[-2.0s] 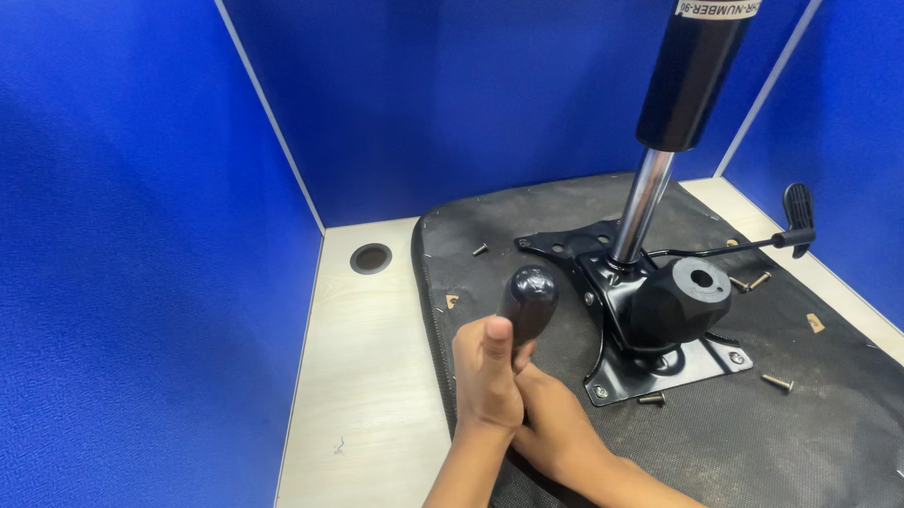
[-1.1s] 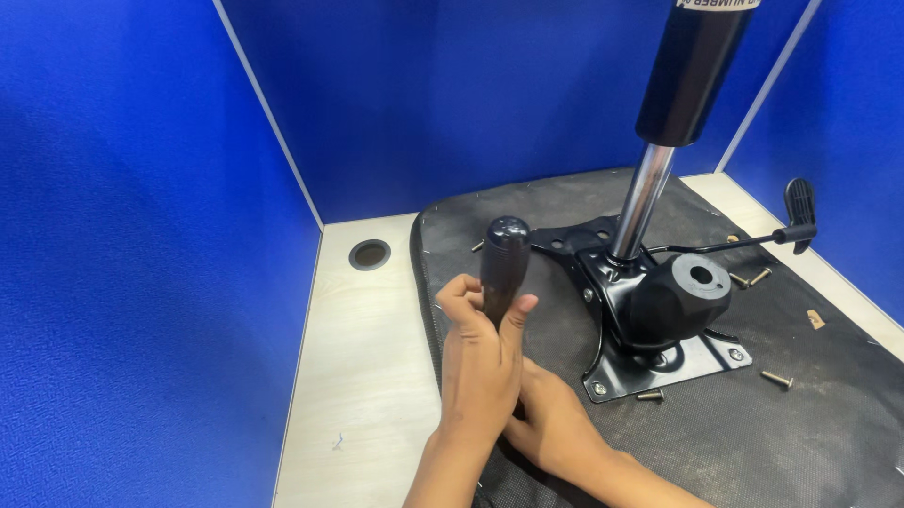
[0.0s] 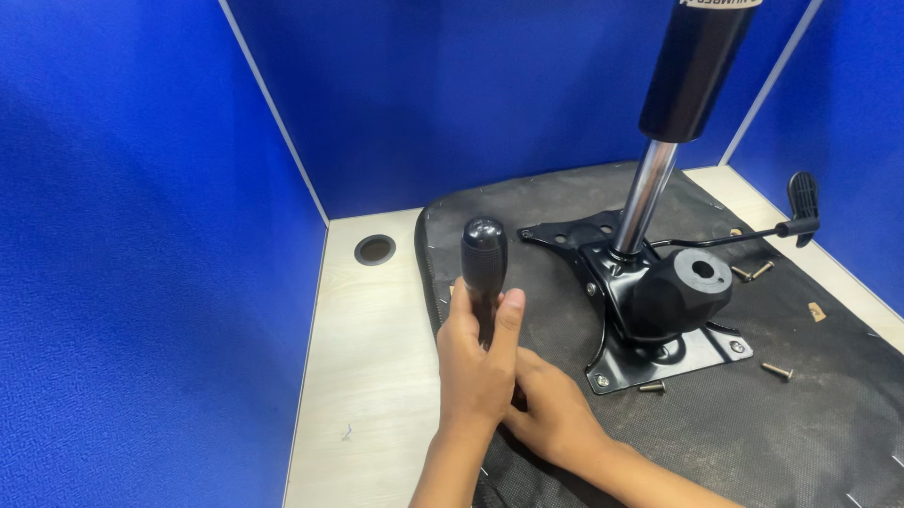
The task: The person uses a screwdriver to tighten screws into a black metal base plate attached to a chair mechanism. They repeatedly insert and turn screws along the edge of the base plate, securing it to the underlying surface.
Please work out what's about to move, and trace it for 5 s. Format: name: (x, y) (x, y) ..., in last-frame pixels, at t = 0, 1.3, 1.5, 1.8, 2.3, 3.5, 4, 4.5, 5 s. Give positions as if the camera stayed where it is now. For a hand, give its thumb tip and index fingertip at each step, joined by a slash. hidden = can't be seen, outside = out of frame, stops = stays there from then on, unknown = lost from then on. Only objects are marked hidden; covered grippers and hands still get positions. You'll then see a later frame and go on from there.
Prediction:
black-handled screwdriver: (484, 289) (553, 311) (574, 327) (503, 299) (526, 297) (493, 314) (521, 302) (509, 310) (501, 316)
left hand: (517, 288)/(508, 298) (538, 313)/(527, 353) (561, 325)/(528, 364) (466, 293)/(490, 347) (484, 276)/(527, 325) (459, 347)/(499, 377) (493, 387)/(484, 370) stops
right hand: (493, 406)/(492, 363) (500, 408)/(501, 388) (500, 407)/(502, 401) (483, 404)/(484, 383) (491, 405)/(487, 371) (524, 285)/(479, 266) (490, 280)/(510, 191) (511, 266)/(485, 208) (505, 255)/(493, 237)

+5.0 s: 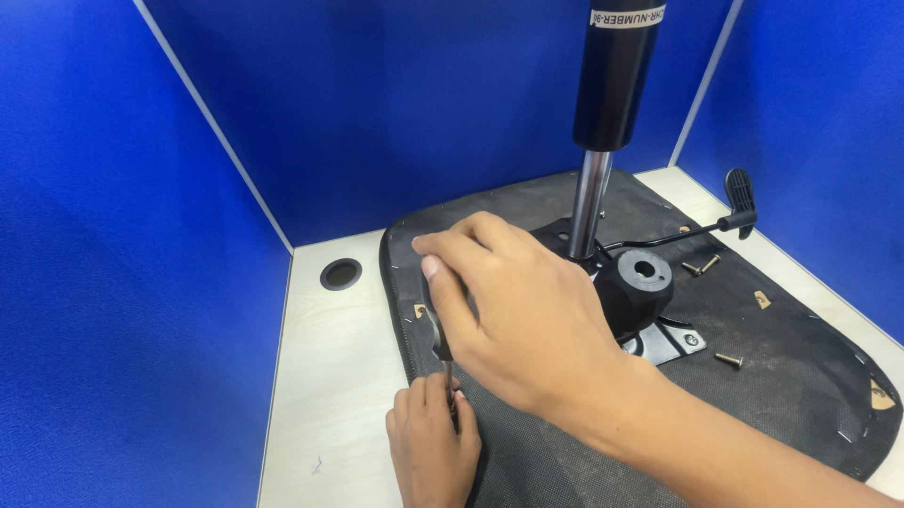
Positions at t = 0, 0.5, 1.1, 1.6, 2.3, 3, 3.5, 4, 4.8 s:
black-handled screwdriver: (439, 327) (420, 337) (443, 325) (443, 312) (437, 306) (440, 329) (463, 322) (480, 339) (419, 340)
left hand: (458, 396)/(454, 384) (462, 397)/(450, 394) (470, 401)/(461, 397) (463, 402)/(458, 389) (462, 398)/(458, 384) (469, 402)/(457, 389) (461, 398)/(454, 379) (461, 403)/(458, 386) (486, 395)/(461, 384)
right hand: (436, 270)/(429, 254) (385, 348)/(463, 350) (399, 300)/(419, 308) (395, 310)/(380, 275) (392, 296)/(413, 285) (389, 306)/(372, 305) (435, 290)/(420, 249) (469, 325)/(493, 267) (380, 368)/(451, 336)

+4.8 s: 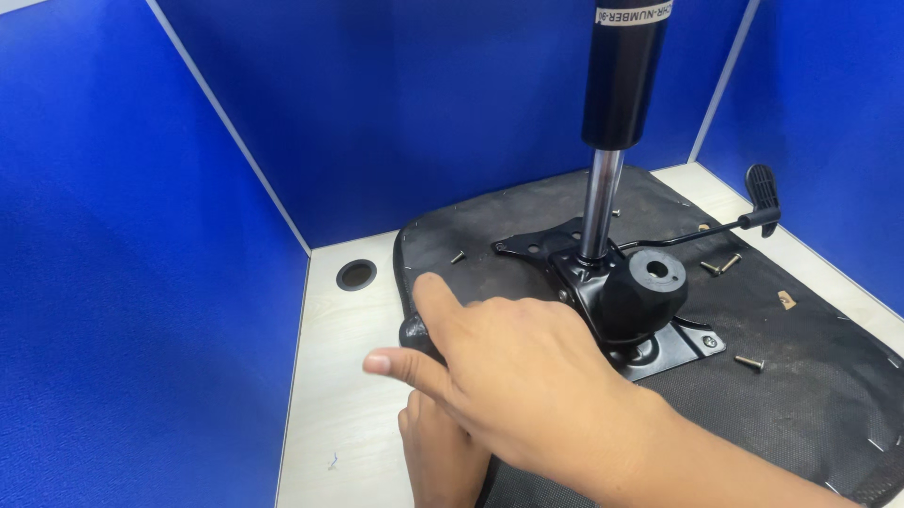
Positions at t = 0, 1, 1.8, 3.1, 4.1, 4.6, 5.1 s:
black-handled screwdriver: (421, 340) (422, 320) (465, 328) (433, 314) (422, 337) (440, 313) (452, 313)
left hand: (493, 396)/(468, 385) (468, 399)/(460, 391) (466, 402)/(461, 384) (467, 397)/(458, 379) (472, 402)/(458, 390) (466, 403)/(460, 387) (479, 394)/(463, 390)
right hand: (382, 368)/(454, 336) (381, 312)/(353, 251) (444, 289)/(437, 269) (425, 279)/(413, 229) (380, 361)/(405, 305) (416, 302)/(447, 276) (423, 307)/(450, 261)

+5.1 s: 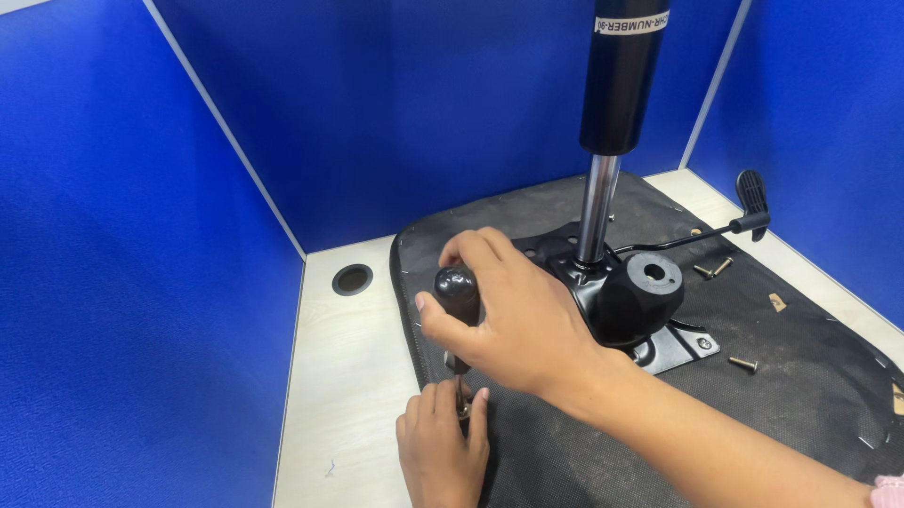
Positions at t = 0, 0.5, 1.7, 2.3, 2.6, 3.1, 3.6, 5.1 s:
black-handled screwdriver: (458, 313) (459, 313) (431, 326) (433, 339) (444, 321) (445, 312) (441, 302) (456, 300)
left hand: (481, 395)/(465, 391) (470, 393)/(460, 391) (463, 405)/(455, 393) (457, 403)/(457, 398) (465, 397)/(464, 385) (471, 336)/(442, 305) (486, 335)/(413, 268) (421, 267)/(461, 272)
right hand: (429, 307)/(454, 262) (416, 298)/(423, 294) (394, 351)/(394, 308) (433, 337)/(391, 267) (431, 335)/(403, 267) (418, 332)/(431, 268) (440, 317)/(445, 260) (468, 374)/(468, 337)

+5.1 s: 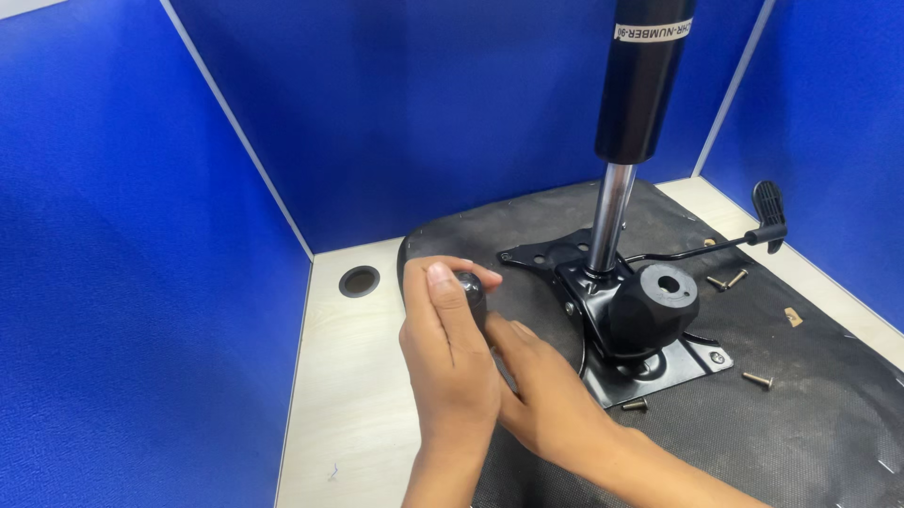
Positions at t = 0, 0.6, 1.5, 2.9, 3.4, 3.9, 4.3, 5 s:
black-handled screwdriver: (470, 305) (425, 323) (489, 337) (515, 333) (524, 401) (513, 334) (490, 329) (481, 341)
left hand: (437, 271)/(476, 277) (444, 262)/(464, 315) (503, 285)/(521, 318) (545, 279)/(544, 309) (571, 432)/(539, 435) (531, 280)/(532, 304) (541, 287)/(526, 358) (493, 283)/(514, 311)
right hand: (480, 379)/(480, 342) (465, 399)/(459, 361) (475, 414)/(488, 412) (483, 418)/(478, 383) (473, 445)/(455, 422) (474, 427)/(462, 412) (460, 407)/(450, 381) (456, 421)/(443, 401)

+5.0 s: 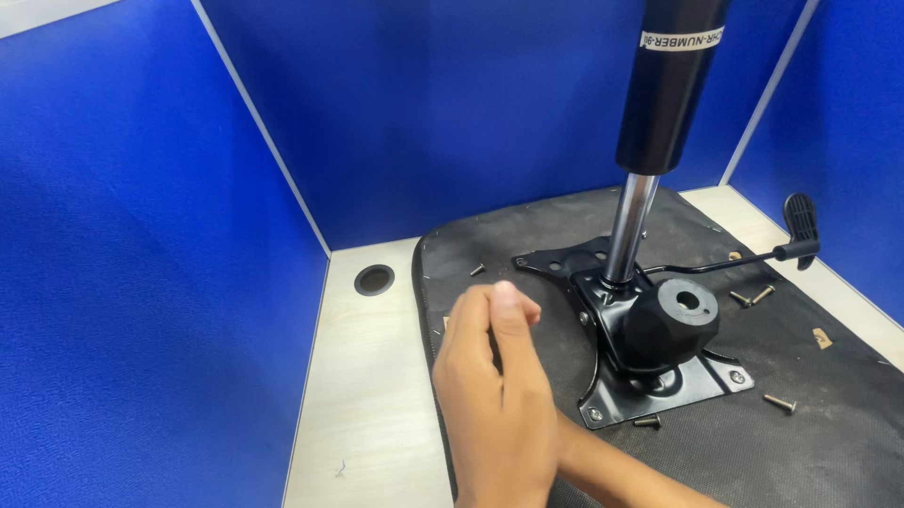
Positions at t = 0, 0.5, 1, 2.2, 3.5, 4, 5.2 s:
black-handled screwdriver: (494, 350) (510, 342) (488, 350) (441, 331) (473, 324) (457, 339) (490, 335)
left hand: (509, 292)/(529, 321) (547, 290)/(531, 313) (517, 282)/(512, 352) (454, 248)/(450, 277) (447, 259)/(477, 267) (421, 277)/(463, 301) (490, 276)/(490, 295)
right hand: (465, 427)/(453, 406) (479, 431)/(467, 419) (447, 403)/(447, 391) (468, 429)/(471, 406) (472, 430)/(481, 410) (472, 433)/(479, 415) (476, 432)/(481, 417)

